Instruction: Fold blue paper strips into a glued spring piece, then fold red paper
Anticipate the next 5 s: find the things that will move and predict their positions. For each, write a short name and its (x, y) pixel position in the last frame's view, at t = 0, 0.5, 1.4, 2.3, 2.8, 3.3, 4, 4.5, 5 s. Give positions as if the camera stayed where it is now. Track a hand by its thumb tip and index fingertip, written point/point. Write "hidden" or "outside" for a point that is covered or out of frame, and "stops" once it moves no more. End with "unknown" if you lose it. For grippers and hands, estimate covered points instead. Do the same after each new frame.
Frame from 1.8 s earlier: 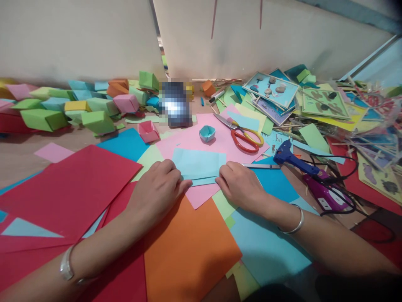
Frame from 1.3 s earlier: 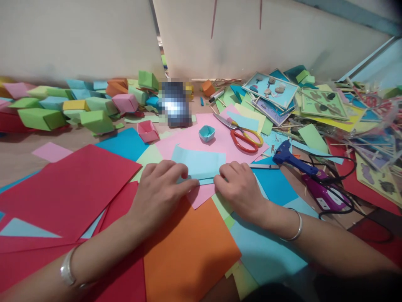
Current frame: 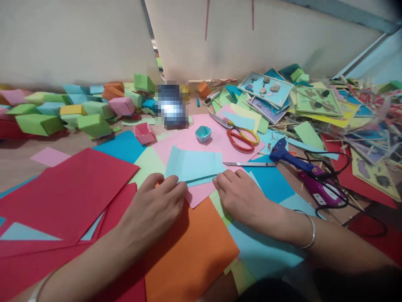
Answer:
folded light blue paper strip: (197, 179) (193, 181) (195, 179) (195, 180) (191, 177) (166, 170) (177, 167) (160, 161) (172, 165)
left hand: (177, 190)/(177, 203) (144, 199)/(150, 210) (167, 192)/(176, 195) (184, 181)/(181, 181) (174, 177)/(180, 184) (148, 173)/(155, 175) (160, 171)/(171, 170) (156, 166)/(166, 155) (162, 173)/(173, 168)
right hand: (220, 187)/(221, 191) (219, 182)/(221, 190) (214, 175)/(216, 183) (214, 175)/(215, 178) (200, 178)/(200, 177) (192, 162)/(189, 165) (185, 160)/(191, 161) unknown

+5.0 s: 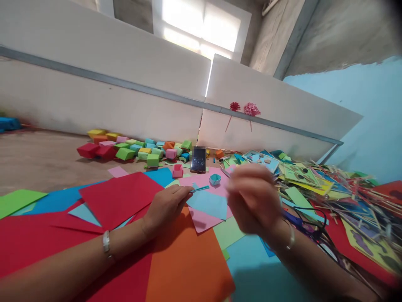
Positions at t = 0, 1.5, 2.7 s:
folded light blue paper strip: (193, 190) (180, 183) (176, 184)
left hand: (187, 193)/(192, 194) (191, 185)/(186, 191) (196, 194)/(188, 201)
right hand: (206, 187)/(202, 174) (200, 193)/(198, 197) (193, 202)/(190, 200)

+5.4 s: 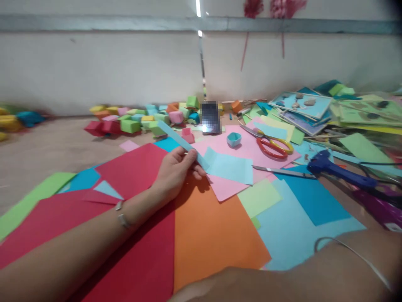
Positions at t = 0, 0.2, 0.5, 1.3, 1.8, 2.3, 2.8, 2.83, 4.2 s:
folded light blue paper strip: (183, 144) (180, 141) (182, 142) (186, 143) (183, 146) (186, 148) (195, 138) (195, 138) (205, 143)
left hand: (200, 149)/(195, 159) (200, 148)/(195, 158) (202, 151)/(197, 159) (210, 164)/(202, 159) (213, 164)/(200, 163) (213, 171)/(206, 160) (209, 166)/(199, 161) (209, 166)/(200, 162) (204, 167)/(203, 166)

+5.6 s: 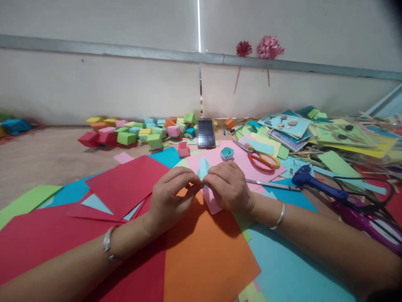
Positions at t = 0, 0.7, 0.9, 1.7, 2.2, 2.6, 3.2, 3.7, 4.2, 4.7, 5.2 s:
folded light blue paper strip: (203, 169) (195, 159) (191, 156) (204, 185) (205, 208) (205, 214) (210, 210) (208, 214) (199, 208) (194, 207) (183, 202)
left hand: (195, 180)/(200, 188) (204, 178)/(193, 174) (202, 178)/(192, 173) (205, 185)/(200, 184) (206, 186)/(205, 187) (207, 187)/(200, 184) (209, 181)/(206, 187) (207, 185)/(203, 190) (209, 182)/(202, 182) (206, 183)/(201, 181) (205, 179)/(204, 181)
right hand: (209, 179)/(202, 184) (207, 181)/(204, 190) (209, 178)/(209, 177) (205, 186)/(207, 182) (211, 185)/(210, 186) (212, 184)/(206, 185) (206, 182)/(207, 178) (207, 183)/(209, 187) (204, 180)/(203, 181) (205, 178)/(202, 181) (208, 179)/(202, 178)

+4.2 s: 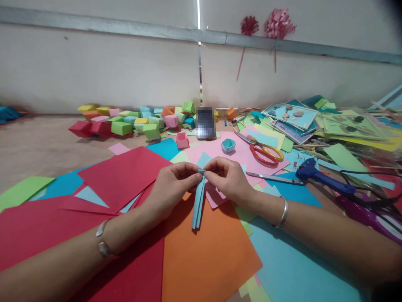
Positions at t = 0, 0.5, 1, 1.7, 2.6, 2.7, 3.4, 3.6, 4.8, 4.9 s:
folded light blue paper strip: (199, 201) (193, 201) (182, 195) (186, 203) (201, 205) (200, 205) (204, 208) (208, 200) (206, 153) (209, 152)
left hand: (210, 175)/(202, 174) (206, 176)/(201, 174) (205, 171)/(204, 174) (205, 176)/(203, 176) (202, 175)/(203, 177) (202, 176)/(204, 178) (204, 175)/(198, 183) (205, 171)/(202, 177) stops
right hand: (204, 173)/(203, 173) (205, 171)/(202, 174) (208, 171)/(201, 170) (208, 173)/(201, 176) (204, 173)/(203, 178) (204, 173)/(203, 177) (203, 175)/(203, 181) (205, 170)/(207, 175) (197, 171)/(208, 169) (196, 171)/(209, 169)

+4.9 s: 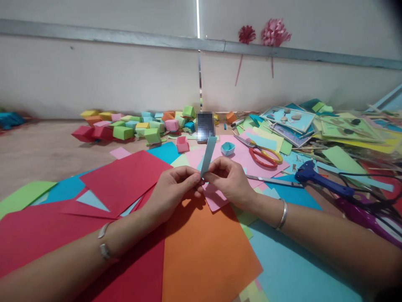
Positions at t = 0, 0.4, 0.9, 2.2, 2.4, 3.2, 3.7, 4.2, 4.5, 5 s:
folded light blue paper strip: (209, 156) (205, 160) (198, 169) (206, 203) (203, 210) (199, 197) (197, 176) (202, 162) (201, 162) (193, 166)
left hand: (205, 173)/(202, 181) (206, 180)/(201, 183) (209, 181)/(202, 183) (208, 181)/(204, 182) (211, 188)/(206, 186) (206, 174)/(198, 175) (205, 175)/(200, 176) (207, 173)/(204, 173) (206, 176)/(201, 174) (206, 178)/(200, 178)
right hand: (196, 175)/(208, 173) (195, 177)/(205, 178) (201, 185)/(204, 179) (209, 183)/(207, 181) (208, 187)/(203, 185) (204, 177)/(199, 184) (205, 179)/(204, 183) (201, 175)/(204, 170) (201, 176)/(202, 173) (203, 177)/(200, 178)

